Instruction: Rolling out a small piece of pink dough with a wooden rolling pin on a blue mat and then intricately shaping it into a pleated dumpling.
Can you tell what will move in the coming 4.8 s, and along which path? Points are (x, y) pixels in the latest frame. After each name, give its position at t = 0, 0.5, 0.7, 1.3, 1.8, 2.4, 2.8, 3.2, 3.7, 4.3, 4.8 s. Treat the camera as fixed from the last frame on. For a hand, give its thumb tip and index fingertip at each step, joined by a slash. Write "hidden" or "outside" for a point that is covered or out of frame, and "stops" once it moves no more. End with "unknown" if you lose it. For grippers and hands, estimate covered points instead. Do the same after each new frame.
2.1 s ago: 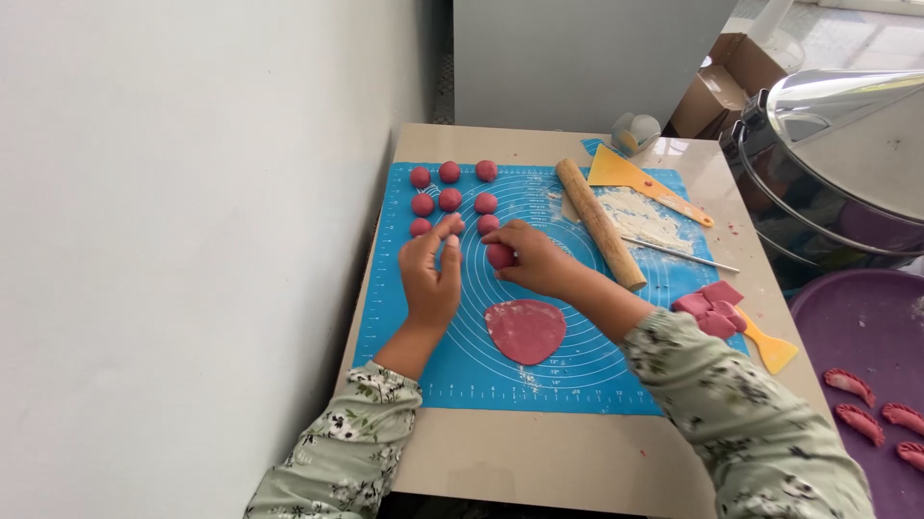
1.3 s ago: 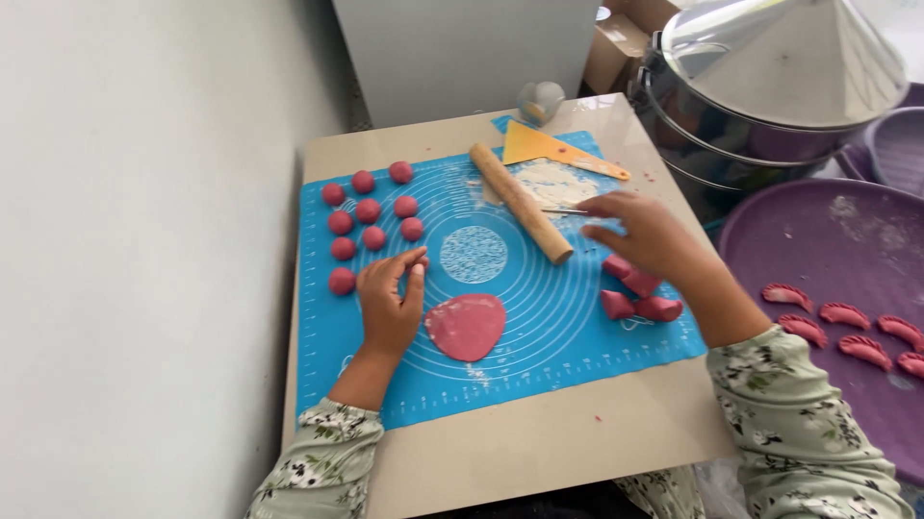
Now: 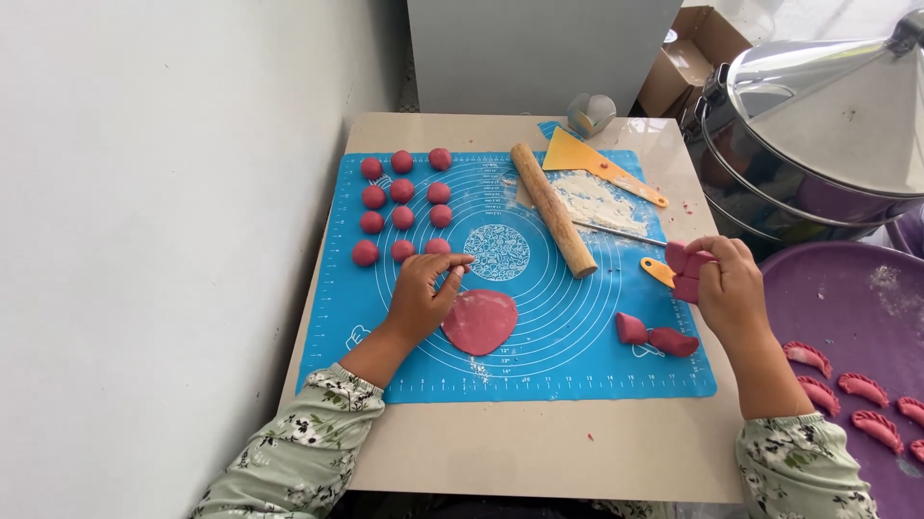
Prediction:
bunch of pink dough chunks: (689, 271) (674, 282) (667, 288) (667, 294) (659, 297) (652, 294) (676, 287) (680, 289) (656, 293) (644, 307) (649, 306)
small yellow scraper: (661, 272) (640, 265) (648, 269) (687, 288) stops
right hand: (711, 263)/(691, 251) (668, 291)/(679, 272) (666, 301)/(671, 286) (670, 288)/(671, 287) (670, 281)/(670, 277) (662, 300)/(658, 282) (690, 294)/(674, 264) (691, 297)/(681, 266) (649, 309)/(675, 301) (649, 339)/(641, 319) (657, 349)/(629, 326)

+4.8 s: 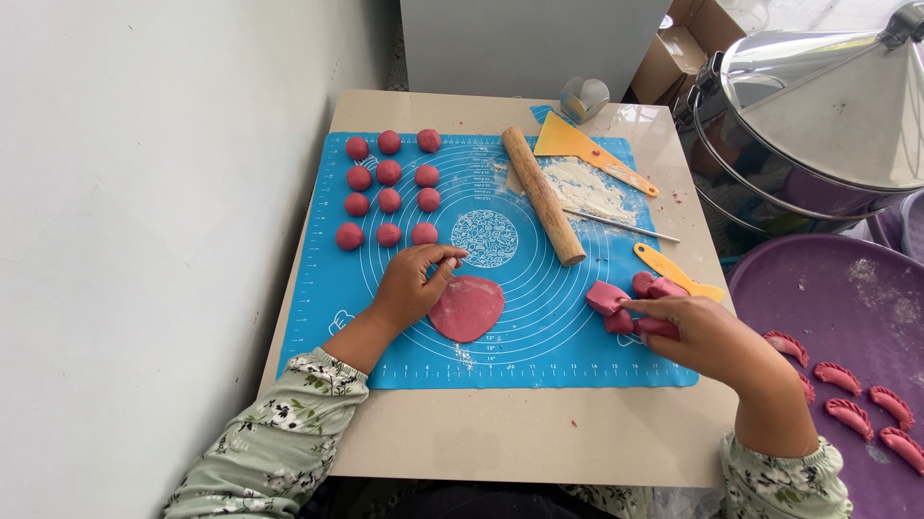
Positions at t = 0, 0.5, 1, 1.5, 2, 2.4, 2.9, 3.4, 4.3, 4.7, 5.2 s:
small lump of pink dough: hidden (614, 311) (520, 321) (510, 307) (504, 306) (515, 305) (503, 300) (512, 311) (501, 307) (514, 309) (501, 311)
left hand: (453, 260)/(467, 252) (478, 276)/(495, 266) (525, 317)/(541, 306) (521, 313)/(526, 313) (506, 304)/(520, 298) (502, 308)/(529, 293) (505, 297)/(516, 274) (502, 321)/(519, 275) (505, 300)/(523, 298) (515, 323)/(526, 288) (517, 320)/(525, 294)
right hand: (645, 337)/(618, 314) (575, 317)/(585, 304) (508, 337)/(521, 318) (495, 333)/(499, 288) (500, 331)/(498, 282) (514, 308)/(503, 283) (498, 324)/(506, 256) (506, 325)/(494, 292) (486, 331)/(489, 277) (510, 312)/(495, 283) (518, 324)/(508, 258)

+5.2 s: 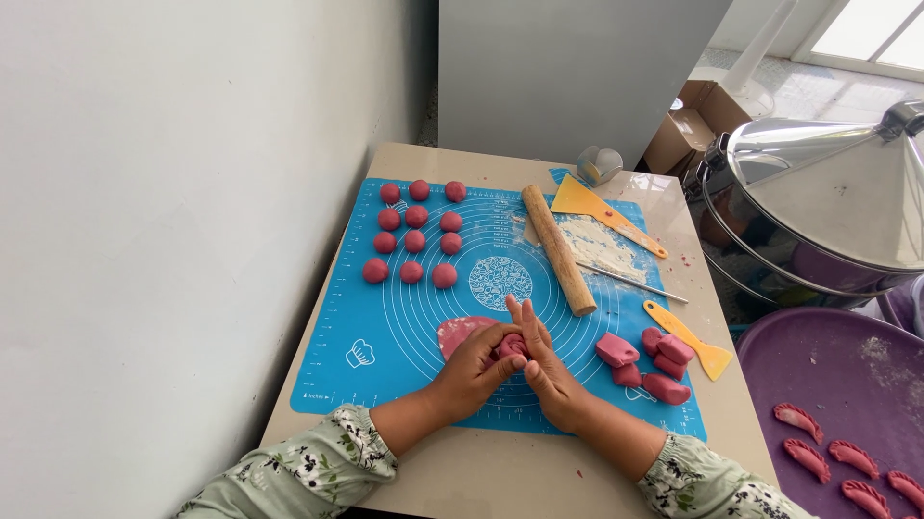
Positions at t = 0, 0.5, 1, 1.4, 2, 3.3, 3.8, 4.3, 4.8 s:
small lump of pink dough: (511, 347) (510, 349) (511, 353) (515, 353) (507, 354) (504, 362) (506, 360) (516, 359) (490, 358)
left hand: (526, 357)/(535, 334) (501, 334)/(522, 338) (506, 337)/(530, 340) (519, 375)/(535, 336) (518, 335)/(526, 355) (497, 340)/(513, 363) (534, 363)/(537, 372) (512, 334)/(526, 362) (496, 334)/(514, 356)
right hand: (527, 361)/(521, 300) (511, 362)/(509, 307) (516, 352)/(509, 297) (509, 354)/(499, 320) (496, 381)/(498, 324) (500, 377)/(494, 325) (509, 372)/(506, 320) (501, 378)/(500, 316) (517, 357)/(506, 309)

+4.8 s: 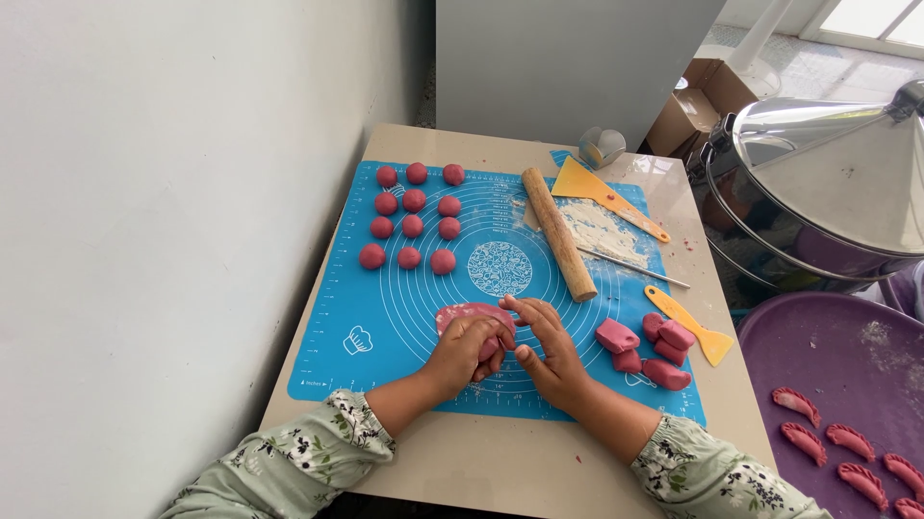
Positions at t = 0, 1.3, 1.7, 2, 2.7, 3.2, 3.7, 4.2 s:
small lump of pink dough: (489, 347) (499, 327) (502, 329) (503, 334) (510, 347) (506, 351) (503, 354) (489, 340)
left hand: (495, 323)/(513, 345) (491, 310)/(517, 296) (503, 320)/(520, 307) (499, 317)/(519, 310) (507, 319)/(523, 345) (506, 324)/(537, 329) (505, 324)/(525, 356) (487, 315)/(512, 331)
right hand: (517, 346)/(505, 297) (510, 331)/(514, 282) (511, 331)/(514, 284) (504, 344)/(506, 291) (489, 367)/(499, 307) (508, 355)/(514, 297) (502, 367)/(507, 302) (518, 344)/(514, 293)

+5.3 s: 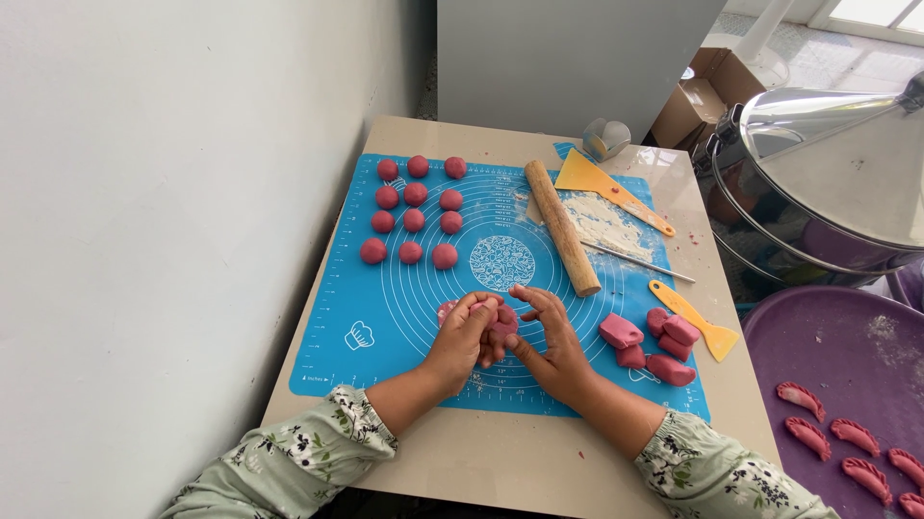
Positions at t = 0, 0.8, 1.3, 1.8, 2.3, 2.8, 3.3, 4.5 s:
small lump of pink dough: (501, 323) (499, 322) (503, 332) (501, 340) (503, 332) (501, 331) (507, 334) (503, 347)
left hand: (490, 303)/(502, 304) (500, 306)/(515, 296) (496, 306)/(524, 313) (520, 332)/(524, 346) (503, 307)/(518, 320) (499, 315)/(520, 300) (518, 323)/(536, 317) (507, 314)/(520, 350)
right hand: (508, 334)/(514, 287) (506, 335)/(511, 287) (508, 334)/(513, 287) (505, 361)/(513, 294) (509, 339)/(514, 287) (504, 341)/(510, 289) (510, 337)/(509, 293) (502, 353)/(503, 298)

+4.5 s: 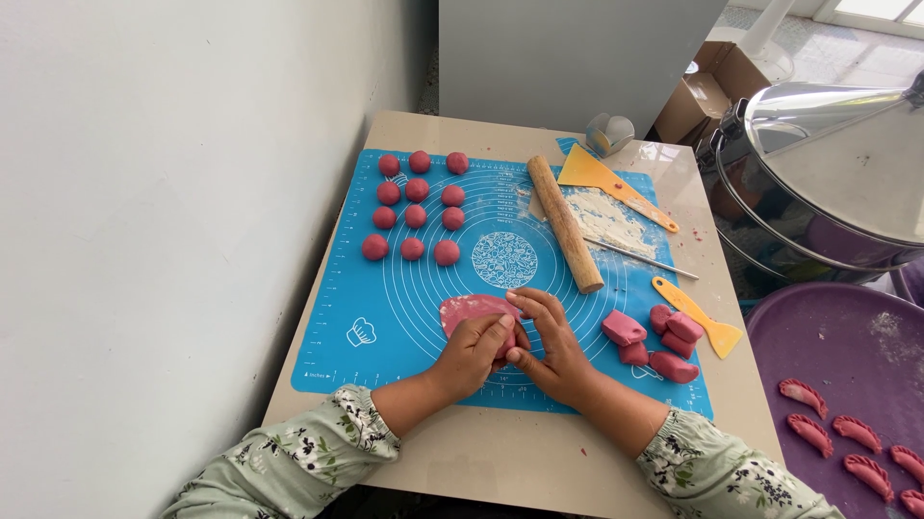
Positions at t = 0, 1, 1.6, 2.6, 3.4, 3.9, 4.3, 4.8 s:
left hand: (510, 310)/(523, 346) (519, 322)/(529, 346) (502, 305)/(523, 312) (495, 301)/(520, 292) stops
right hand: (505, 349)/(505, 294) (497, 366)/(501, 304) (488, 383)/(492, 319) (697, 439)/(681, 403) (639, 479)/(642, 424) (691, 432)/(711, 379) (623, 425)/(630, 373) (657, 471)/(665, 415)

